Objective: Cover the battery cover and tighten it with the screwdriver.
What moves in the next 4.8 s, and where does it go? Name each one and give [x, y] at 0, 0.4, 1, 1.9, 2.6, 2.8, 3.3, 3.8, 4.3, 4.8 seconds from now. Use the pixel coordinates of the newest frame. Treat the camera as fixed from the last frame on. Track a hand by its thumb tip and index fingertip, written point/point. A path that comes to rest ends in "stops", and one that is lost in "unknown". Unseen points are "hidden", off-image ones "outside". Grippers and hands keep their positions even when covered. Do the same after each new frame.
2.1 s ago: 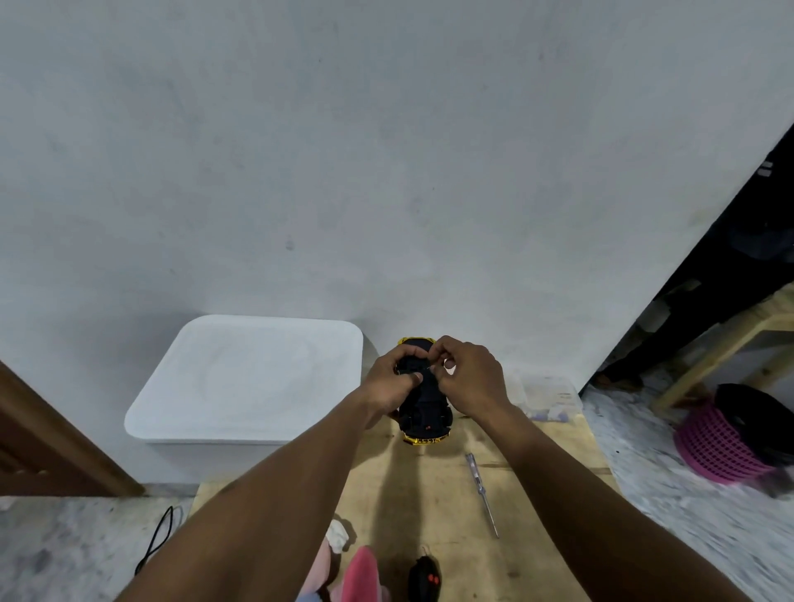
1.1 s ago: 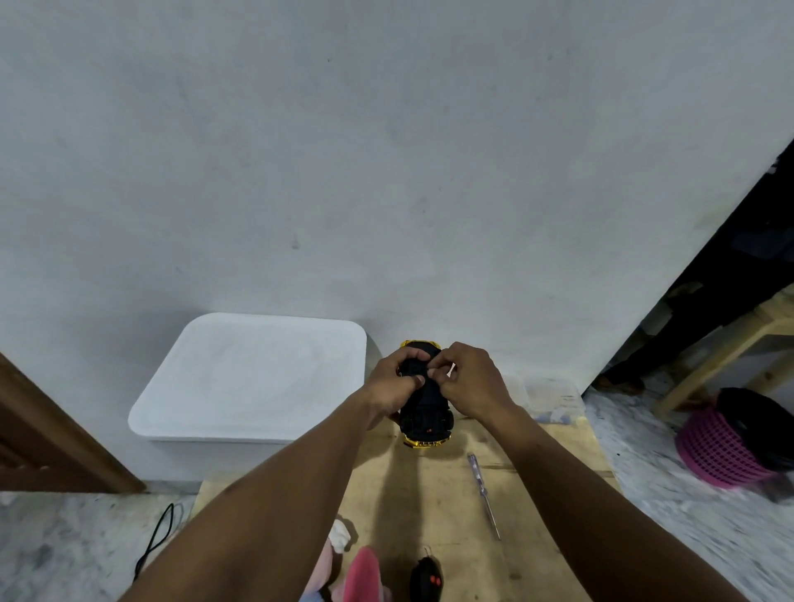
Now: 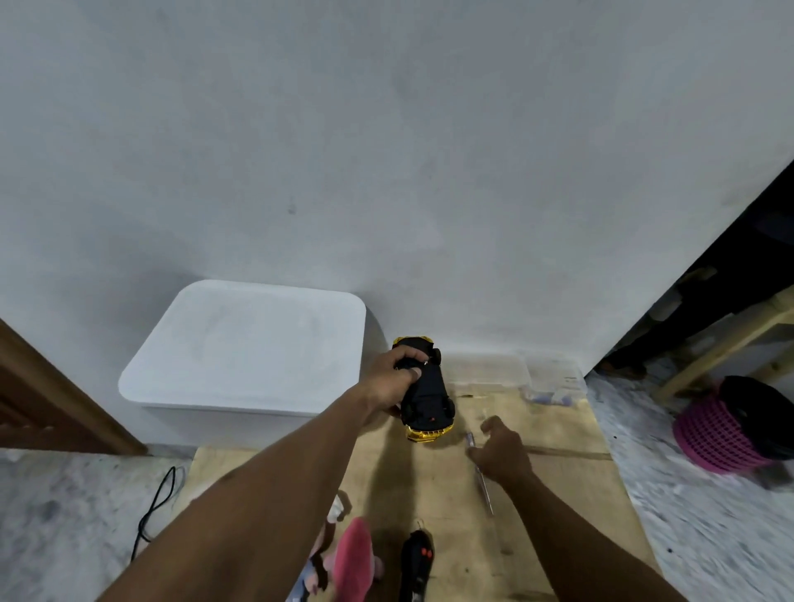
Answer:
gold toy car: [423, 389] [427, 390] [440, 393] [444, 405] [441, 400] [435, 400] [437, 403] [435, 403] stops
clear-handled screwdriver: [480, 474] [495, 398] [480, 316] [487, 340] [479, 338] [480, 336] [477, 341] [471, 342] [469, 344] [468, 350]
left hand: [414, 371]/[427, 361] [419, 371]/[433, 361] [429, 372]/[449, 361] [434, 378]/[455, 363] [431, 372]/[454, 360] [424, 373]/[449, 360] [428, 374]/[451, 362] [426, 376]/[449, 364] stops
right hand: [466, 450]/[481, 434] [489, 405]/[507, 374] [472, 324]/[494, 262] [469, 313]/[475, 269] [453, 305]/[465, 275] [458, 307]/[475, 279] [458, 312]/[475, 287] [457, 316]/[463, 279] [459, 311]/[464, 278] [450, 318]/[460, 288]

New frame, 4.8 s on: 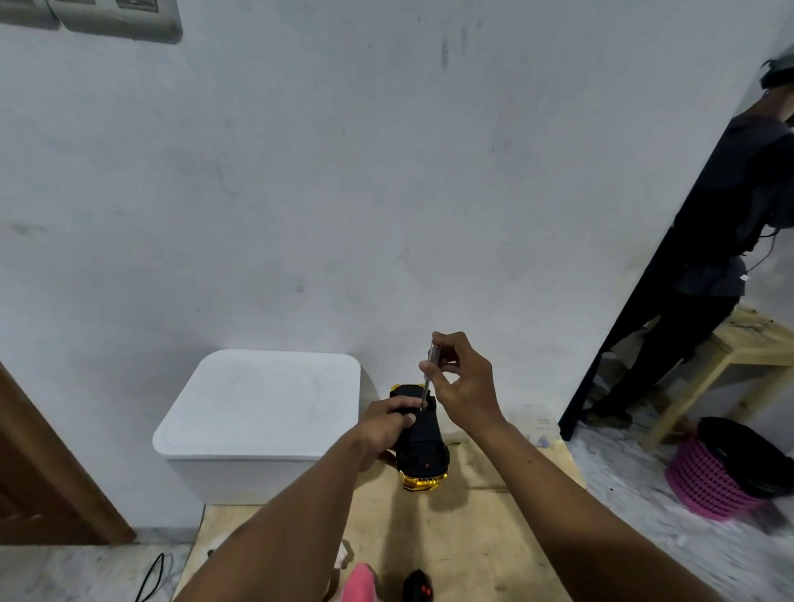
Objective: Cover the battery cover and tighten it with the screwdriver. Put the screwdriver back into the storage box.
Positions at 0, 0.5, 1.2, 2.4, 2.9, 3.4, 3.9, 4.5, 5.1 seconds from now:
gold toy car: [418, 437] [411, 436] [420, 436] [412, 488] [411, 518] [430, 518] [434, 523] stops
clear-handled screwdriver: [429, 372] [428, 376] [425, 374] [456, 420] [467, 444] [458, 449] [461, 446] [448, 420] [434, 418]
left hand: [410, 418]/[427, 405] [403, 418]/[420, 406] [411, 416]/[426, 405] [426, 468]/[409, 455] [432, 485]/[408, 472] [439, 497]/[427, 478] [424, 465]/[416, 457] [397, 425]/[396, 415] [376, 427]/[382, 400]
right hand: [426, 364]/[431, 341] [428, 366]/[438, 344] [424, 366]/[426, 333] [460, 416]/[459, 385] [470, 441]/[470, 410] [457, 446]/[460, 413] [458, 438]/[459, 403] [432, 427]/[425, 412] [415, 427]/[411, 410]

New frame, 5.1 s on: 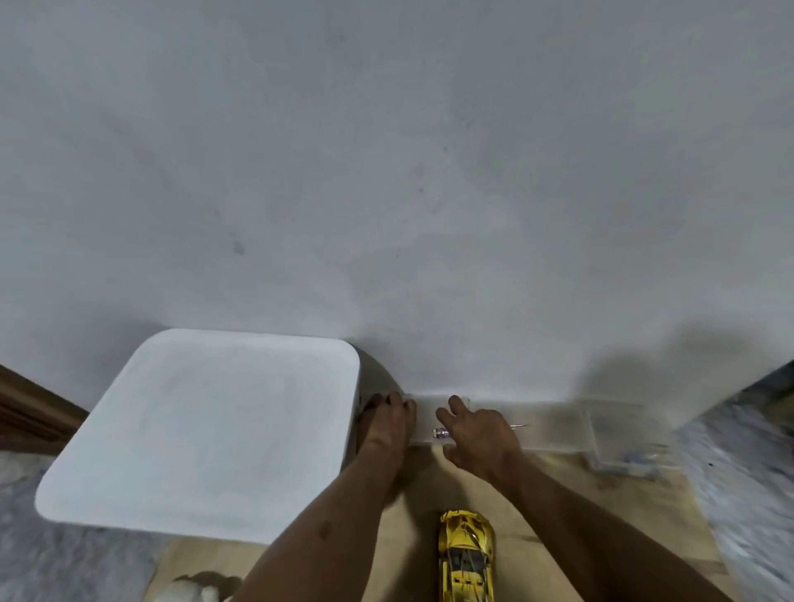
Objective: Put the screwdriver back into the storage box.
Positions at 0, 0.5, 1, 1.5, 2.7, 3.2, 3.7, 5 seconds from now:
clear-handled screwdriver: [478, 429] [483, 428] [487, 434] [474, 444] [438, 420] [425, 423] hidden hidden
left hand: [393, 434]/[404, 393] [395, 432]/[407, 392] [393, 429]/[406, 411] [395, 437]/[409, 415] [397, 392]/[408, 373] [395, 415]/[405, 397] [387, 448]/[404, 402] [117, 408]/[113, 388]
right hand: [448, 440]/[445, 412] [452, 449]/[448, 411] [448, 452]/[455, 421] [451, 467]/[460, 447] [433, 449]/[412, 430] [446, 437]/[438, 419] [450, 459]/[445, 433] [324, 400]/[361, 380]

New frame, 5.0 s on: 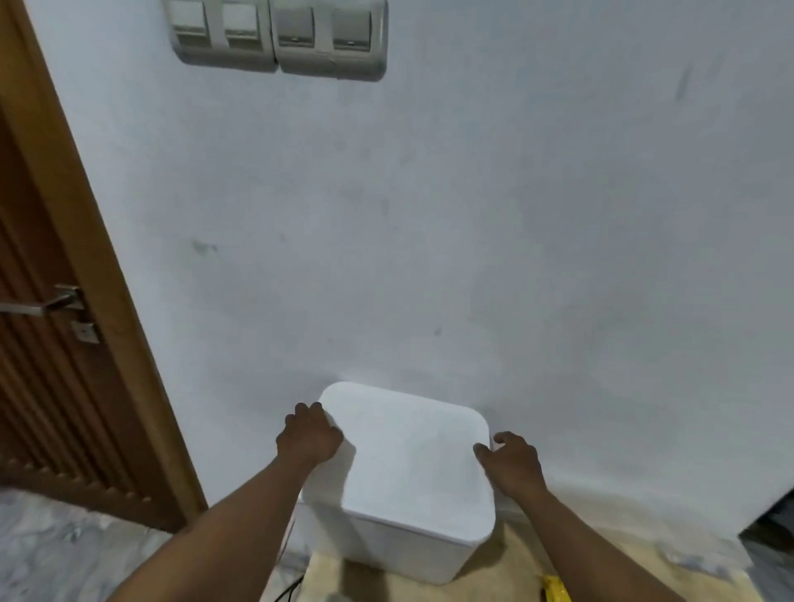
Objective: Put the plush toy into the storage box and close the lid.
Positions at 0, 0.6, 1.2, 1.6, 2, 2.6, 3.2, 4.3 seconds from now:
white storage box lid: [403, 459] [396, 453] [459, 460] outside outside outside outside outside
white teddy bear: outside outside outside outside outside outside outside [333, 461]
pink plush in blue outfit: hidden outside outside outside outside outside outside [401, 492]
left hand: [333, 426]/[320, 414] [313, 429]/[309, 432] [371, 415]/[365, 416] [631, 542]/[592, 530] outside outside outside/[356, 594] [338, 458]/[332, 457]
right hand: [477, 444]/[494, 437] [469, 452]/[481, 456] [553, 453]/[556, 450] outside outside outside outside [371, 478]/[415, 419]

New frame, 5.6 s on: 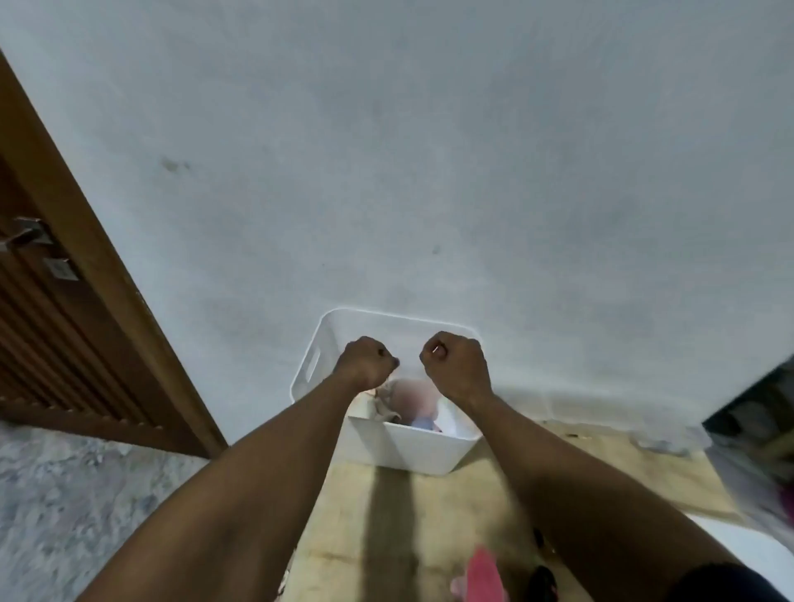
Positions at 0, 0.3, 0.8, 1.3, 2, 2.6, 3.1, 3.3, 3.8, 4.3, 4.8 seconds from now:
white storage box lid: [751, 550] [751, 550] [751, 550] [751, 550] [751, 550] [751, 550] [751, 550] [751, 550] outside outside [786, 451]
bright pink plush dolphin: [483, 578] [483, 578] outside [510, 536] [361, 346] [370, 388] stops
black remote control: [541, 586] [541, 586] outside [549, 543] [433, 358] [402, 391] stops
left hand: [396, 358]/[389, 368] [478, 440]/[462, 455] outside/[493, 568] [546, 536]/[519, 489] [373, 345]/[375, 319] [379, 355]/[363, 348] [425, 355]/[422, 353] [491, 387]/[491, 396] [678, 561]/[631, 544] [645, 542]/[594, 530] [608, 371]/[602, 352]
right hand: [427, 355]/[426, 360] [521, 446]/[539, 463] [529, 597]/[547, 581] [536, 529]/[554, 502] [417, 359]/[432, 327] [392, 375]/[407, 355] [463, 346]/[460, 351] [558, 380]/[557, 390] outside outside outside

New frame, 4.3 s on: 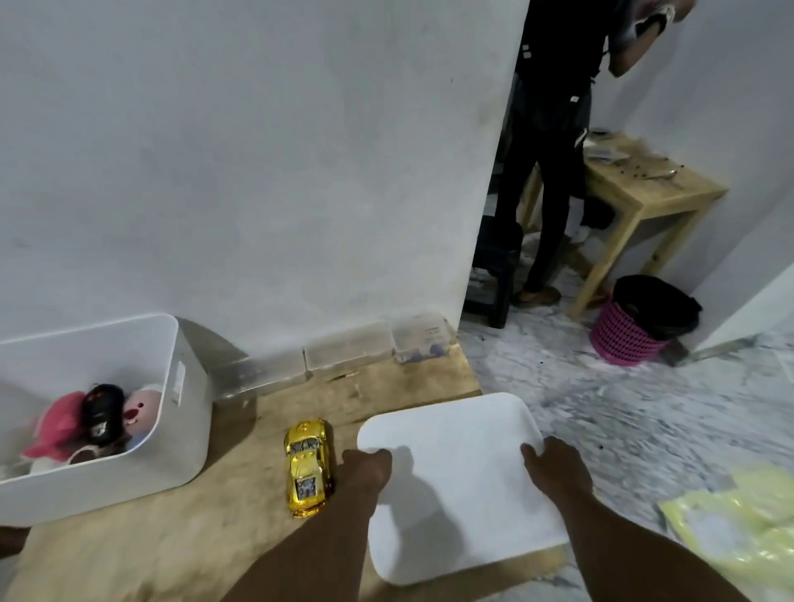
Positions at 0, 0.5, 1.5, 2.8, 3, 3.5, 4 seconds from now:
white storage box lid: [462, 484] [346, 354] outside outside outside outside outside
left hand: [385, 455]/[359, 460] [259, 318]/[263, 299] outside outside outside outside outside
right hand: [526, 444]/[542, 451] [469, 311]/[482, 310] [156, 335]/[184, 331] [145, 340]/[166, 332] [139, 342]/[158, 333] [145, 345]/[175, 327] [147, 344]/[175, 322]

